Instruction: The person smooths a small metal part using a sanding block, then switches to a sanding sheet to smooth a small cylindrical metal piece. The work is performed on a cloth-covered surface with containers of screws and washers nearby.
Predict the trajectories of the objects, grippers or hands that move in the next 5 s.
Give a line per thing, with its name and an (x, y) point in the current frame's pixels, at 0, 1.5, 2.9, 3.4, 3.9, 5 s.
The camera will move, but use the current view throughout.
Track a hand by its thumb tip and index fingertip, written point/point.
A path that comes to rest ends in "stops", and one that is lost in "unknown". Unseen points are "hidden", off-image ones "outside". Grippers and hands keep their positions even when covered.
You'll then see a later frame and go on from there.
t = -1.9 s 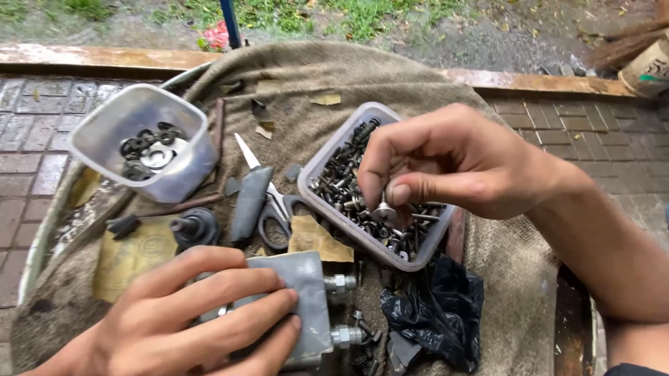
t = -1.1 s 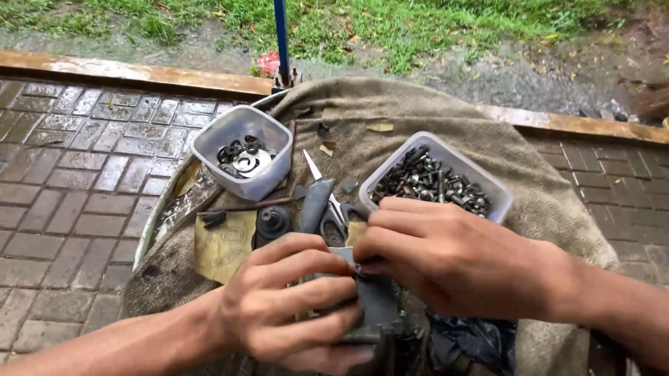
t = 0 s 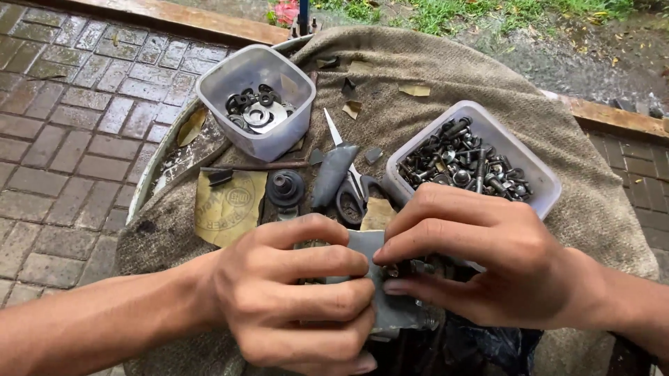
gray square sanding sheet: (374, 282) (372, 295) (379, 283) (374, 280) (376, 282) (387, 287)
left hand: (378, 366)/(359, 317) (390, 290)/(385, 268) (357, 309)/(367, 290) (355, 324)/(362, 298) (358, 331)/(357, 300) (363, 317)/(367, 294)
right hand: (395, 284)/(380, 258) (405, 276)/(389, 256) (392, 261)/(393, 258) (415, 328)/(387, 309) (425, 323)/(385, 300) (410, 276)/(391, 267)

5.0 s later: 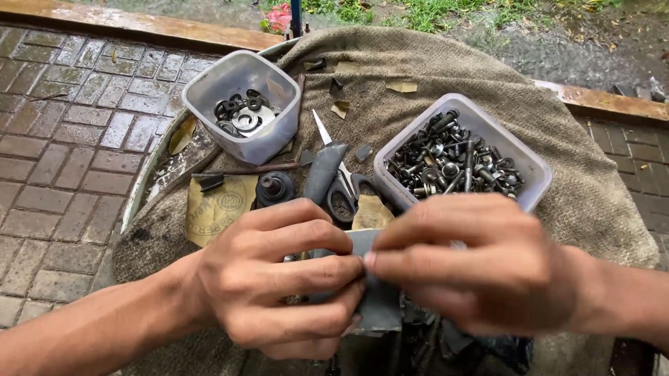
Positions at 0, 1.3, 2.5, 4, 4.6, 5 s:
small cylindrical metal valve piece: hidden (376, 279) hidden (384, 265) (387, 271) (400, 260)
gray square sanding sheet: (371, 282) (363, 277) (359, 276) (368, 275) stops
right hand: (395, 270)/(377, 262) (408, 307)/(374, 290) (392, 290)/(374, 285) (381, 275)/(376, 257) (389, 280)/(381, 267) (385, 268)/(384, 256)

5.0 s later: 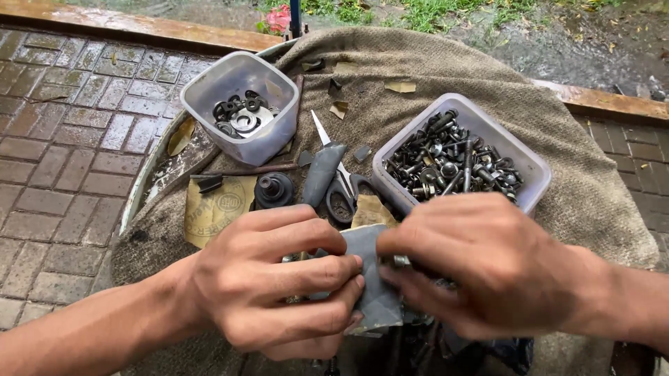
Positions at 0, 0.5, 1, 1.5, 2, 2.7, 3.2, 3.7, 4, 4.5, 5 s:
small cylindrical metal valve piece: (397, 261) (385, 276) (386, 295) (386, 286) (385, 268) (384, 325) (381, 301) (384, 258) (382, 264) (385, 260) (389, 301)
left hand: (348, 311)/(352, 290) (355, 306)/(352, 290) (359, 308)/(349, 288) (357, 306)/(347, 290) (355, 294)/(351, 290) (346, 309)/(351, 292) (351, 312)/(349, 288) (351, 310)/(348, 286) stops
right hand: (383, 269)/(382, 257) (398, 287)/(375, 267) (398, 300)/(374, 284) (401, 288)/(374, 277) (393, 270)/(379, 256) (394, 332)/(373, 314) (380, 307)/(380, 298) (374, 271)/(378, 255) (375, 276)/(384, 262) (394, 266)/(379, 248) (384, 311)/(384, 296)

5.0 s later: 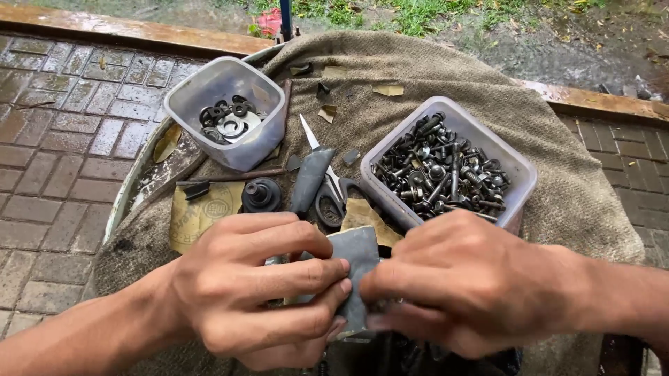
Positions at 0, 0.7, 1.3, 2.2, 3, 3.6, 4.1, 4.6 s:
small cylindrical metal valve piece: (376, 307) (370, 246) (376, 274) (374, 314) (375, 265) hidden hidden hidden
gray square sanding sheet: (353, 278) (355, 277) (355, 275) (353, 286) (357, 287) (358, 287) (359, 290) (354, 287)
left hand: (338, 314)/(334, 294) (339, 311)/(338, 291) (341, 309)/(336, 290) (333, 329)/(332, 312) (335, 317)/(332, 310) stops
right hand: (372, 318)/(372, 302) (373, 253)/(364, 237) (373, 282)/(377, 272) (391, 324)/(376, 315) (367, 276)/(381, 268) (366, 281)/(360, 262) (372, 269)/(364, 261) (385, 308)/(372, 300)

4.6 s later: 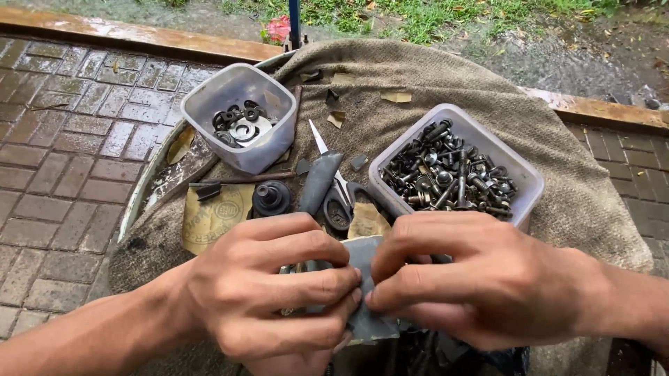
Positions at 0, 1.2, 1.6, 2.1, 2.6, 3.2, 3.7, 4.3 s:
small cylindrical metal valve piece: hidden (380, 277) (390, 252) (388, 249) (390, 260) (384, 261) (386, 291) hidden
gray square sanding sheet: (362, 288) (356, 317) (349, 264) (349, 266) (348, 269) (350, 284) (350, 283) (348, 288)
left hand: (346, 319)/(341, 309) (351, 260)/(334, 284) (399, 204)/(402, 220) (368, 266)/(368, 236) (371, 270)/(363, 235) (368, 286)/(364, 255) (363, 277)/(353, 238) (359, 282)/(351, 244)
right hand: (392, 310)/(379, 302) (386, 280)/(377, 274) (395, 264)/(400, 244) (393, 252)/(392, 244) (394, 265)/(390, 253) (385, 267)/(385, 258) (386, 280)/(383, 278) (390, 318)/(379, 318)

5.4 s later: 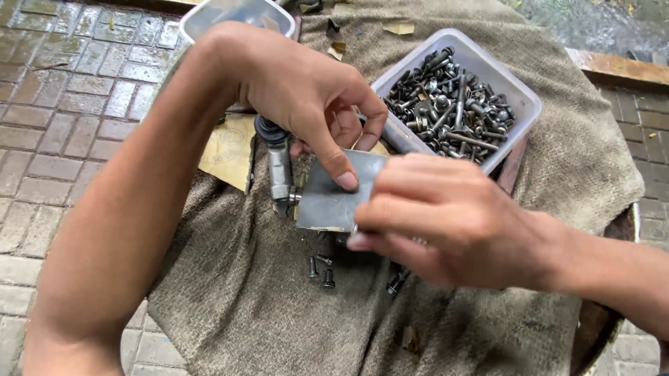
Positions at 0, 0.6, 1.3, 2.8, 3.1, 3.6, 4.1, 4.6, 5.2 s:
small cylindrical metal valve piece: (362, 230) (373, 207) hidden hidden hidden hidden (387, 185) (392, 191) (389, 186)
right hand: (350, 243)/(359, 229) (369, 215)/(367, 204) (388, 173)/(375, 189) (368, 206)/(360, 206) (376, 216)/(360, 218) (362, 203)/(365, 202) (379, 196)/(358, 171) (375, 206)/(359, 186) (379, 191)/(364, 178)

